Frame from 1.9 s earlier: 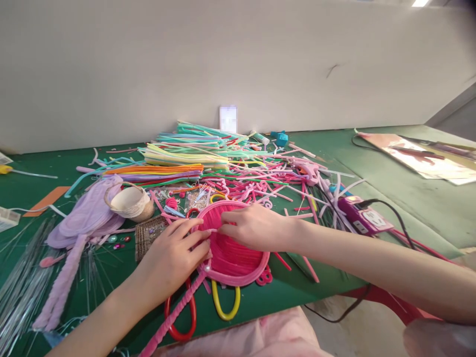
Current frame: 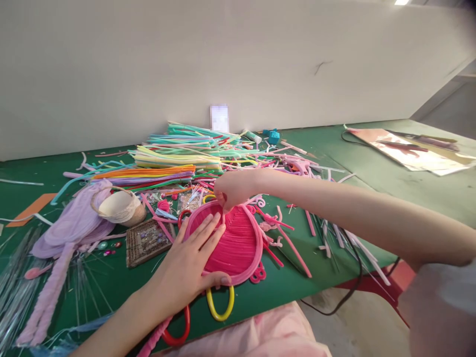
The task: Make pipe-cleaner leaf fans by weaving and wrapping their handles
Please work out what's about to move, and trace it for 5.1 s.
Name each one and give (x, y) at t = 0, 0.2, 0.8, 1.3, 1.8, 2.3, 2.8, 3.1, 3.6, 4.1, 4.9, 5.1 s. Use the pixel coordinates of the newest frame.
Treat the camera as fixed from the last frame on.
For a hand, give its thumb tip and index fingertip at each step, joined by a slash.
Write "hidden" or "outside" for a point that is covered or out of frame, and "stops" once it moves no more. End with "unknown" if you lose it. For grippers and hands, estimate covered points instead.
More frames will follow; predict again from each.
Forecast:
pink pipe-cleaner fan: (225, 243) (226, 244) (215, 238) (197, 225) (203, 227) (206, 228) (208, 232) (203, 234) (203, 232) (199, 233) (197, 228) (197, 228)
light pink pipe cleaner: (224, 210) (222, 213) (212, 209) (189, 194) (186, 191) (190, 195) (198, 200) (193, 202) (193, 202) (191, 204) (189, 201) (189, 201)
left hand: (228, 279)/(228, 226) (226, 274)/(225, 225) (206, 216)/(192, 187) (200, 207)/(193, 192) (201, 205)/(190, 194) (206, 219)/(196, 195) (201, 226)/(197, 199) (189, 201)/(193, 198) (190, 204)/(189, 194) (189, 205)/(188, 197) (181, 201)/(179, 197) (182, 201)/(179, 199)
right hand: (223, 214)/(225, 208) (221, 221)/(218, 201) (212, 216)/(207, 199) (185, 173)/(179, 163) (191, 193)/(188, 194) (194, 198)/(190, 199) (200, 198)/(193, 201) (198, 202)/(191, 204) (200, 202)/(193, 204) (195, 232)/(188, 228) (197, 256)/(193, 256) (198, 256)/(192, 259)

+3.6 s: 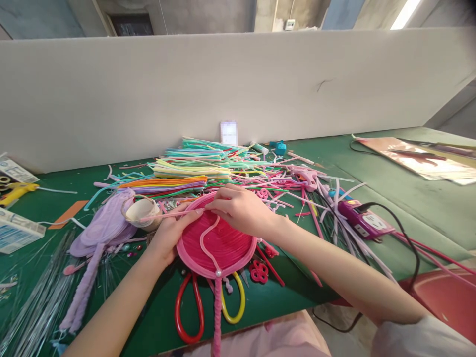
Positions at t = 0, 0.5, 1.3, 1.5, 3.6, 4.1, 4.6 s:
pink pipe-cleaner fan: (216, 236) (213, 237) (211, 232) (211, 233) (148, 220) (174, 204) (209, 185)
light pink pipe cleaner: (207, 208) (206, 210) (204, 207) (204, 207) hidden hidden (192, 161)
right hand: (214, 209)/(208, 210) (210, 236)/(203, 231) (211, 258)/(208, 257) (212, 257)/(207, 260) (180, 287)/(174, 279) (182, 283)/(191, 262) (218, 233)/(222, 243)

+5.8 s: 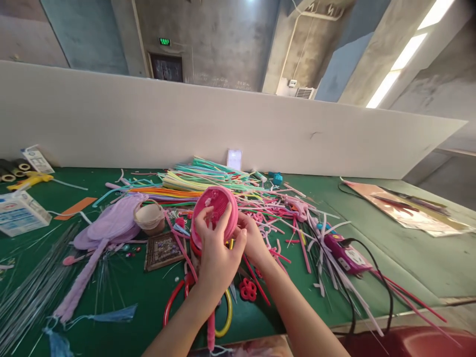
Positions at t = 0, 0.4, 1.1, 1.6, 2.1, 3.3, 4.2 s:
pink pipe-cleaner fan: (215, 216) (223, 209) (219, 207) (218, 206) (218, 206) (225, 208) (216, 207)
light pink pipe cleaner: hidden hidden (228, 185) (232, 187) (236, 193) (250, 201) (237, 197)
left hand: (236, 229)/(231, 204) (233, 229)/(230, 201) (213, 228)/(186, 186) (217, 224)/(199, 192) (218, 228)/(202, 198) (210, 228)/(211, 211) (230, 232)/(218, 209)
right hand: (224, 225)/(220, 221) (223, 217)/(225, 218) (223, 206)/(228, 212) (231, 210)/(234, 218) (228, 212)/(233, 222) (228, 226)/(225, 231) (230, 217)/(234, 220)

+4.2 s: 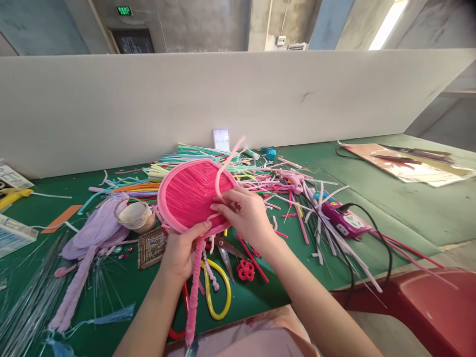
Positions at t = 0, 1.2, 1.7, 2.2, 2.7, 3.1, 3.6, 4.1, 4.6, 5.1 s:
pink pipe-cleaner fan: (197, 197) (208, 237) (210, 248) (211, 249) (211, 249) (213, 250) (213, 251) stops
light pink pipe cleaner: (219, 182) (222, 221) (228, 252) (220, 258) (220, 255) (217, 247) (211, 241) (207, 234) (213, 232) (213, 234)
left hand: (214, 222)/(201, 198) (206, 256)/(205, 230) (204, 260)/(192, 220) (192, 262)/(198, 262) (191, 261)/(200, 269) (190, 265)/(203, 266) (190, 274)/(203, 272) (196, 283)/(203, 275) (195, 267)/(205, 261) (202, 275)/(216, 260)
right hand: (214, 205)/(219, 208) (227, 245)/(234, 226) (219, 261)/(225, 251) (218, 260)/(210, 263) (220, 252)/(212, 261) (219, 251)/(216, 257) (212, 240)/(210, 242) (208, 228)/(211, 225) (216, 226)/(217, 225) (217, 228)/(216, 229)

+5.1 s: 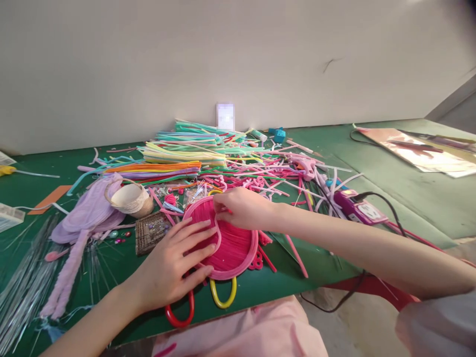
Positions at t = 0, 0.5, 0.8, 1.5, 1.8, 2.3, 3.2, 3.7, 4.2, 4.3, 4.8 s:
light pink pipe cleaner: (216, 220) (222, 225) (223, 218) (217, 224) (225, 220) (243, 243) (241, 231) (236, 227) (237, 229) (236, 241) (227, 241)
left hand: (204, 264)/(220, 248) (214, 281)/(228, 245) (220, 288)/(235, 245) (208, 261)/(216, 257) (217, 242)/(212, 249) (209, 235)/(216, 233) (249, 296)/(240, 246) (220, 275)/(220, 241) (203, 246)/(188, 237) (201, 250)/(194, 247) (195, 249)/(195, 254)
right hand: (221, 214)/(220, 215) (227, 218)/(224, 220) (228, 214)/(227, 214) (216, 227)/(217, 219) (228, 217)/(228, 220) (247, 242)/(244, 248) (246, 224)/(238, 228) (235, 215)/(236, 219) (240, 225)/(235, 224) (230, 238)/(230, 231) (205, 241)/(208, 237)

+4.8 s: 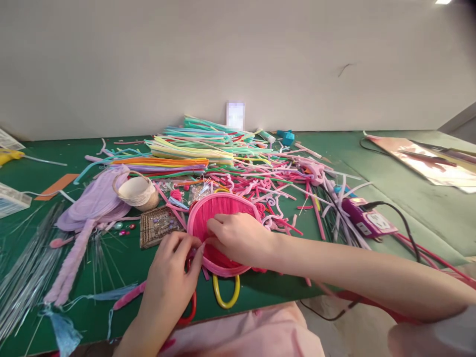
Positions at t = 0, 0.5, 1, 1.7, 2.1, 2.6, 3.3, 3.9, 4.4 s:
light pink pipe cleaner: (232, 240) (228, 229) (244, 225) (232, 216) (241, 229) (241, 238) (248, 237) (246, 232) (246, 228)
left hand: (200, 246)/(199, 251) (201, 246)/(199, 249) (202, 241)/(197, 255) (205, 234)/(204, 238) (209, 228)/(205, 215) (212, 236)/(229, 228) (250, 276)/(240, 237) (232, 273)/(233, 242) (187, 257)/(189, 233)
right hand: (210, 239)/(213, 235) (218, 226)/(217, 226) (223, 224)/(230, 226) (230, 214)/(236, 216) (244, 228)/(243, 230) (255, 241)/(245, 240) (263, 228)/(251, 239) (246, 223)/(244, 220) (246, 225)/(244, 221)

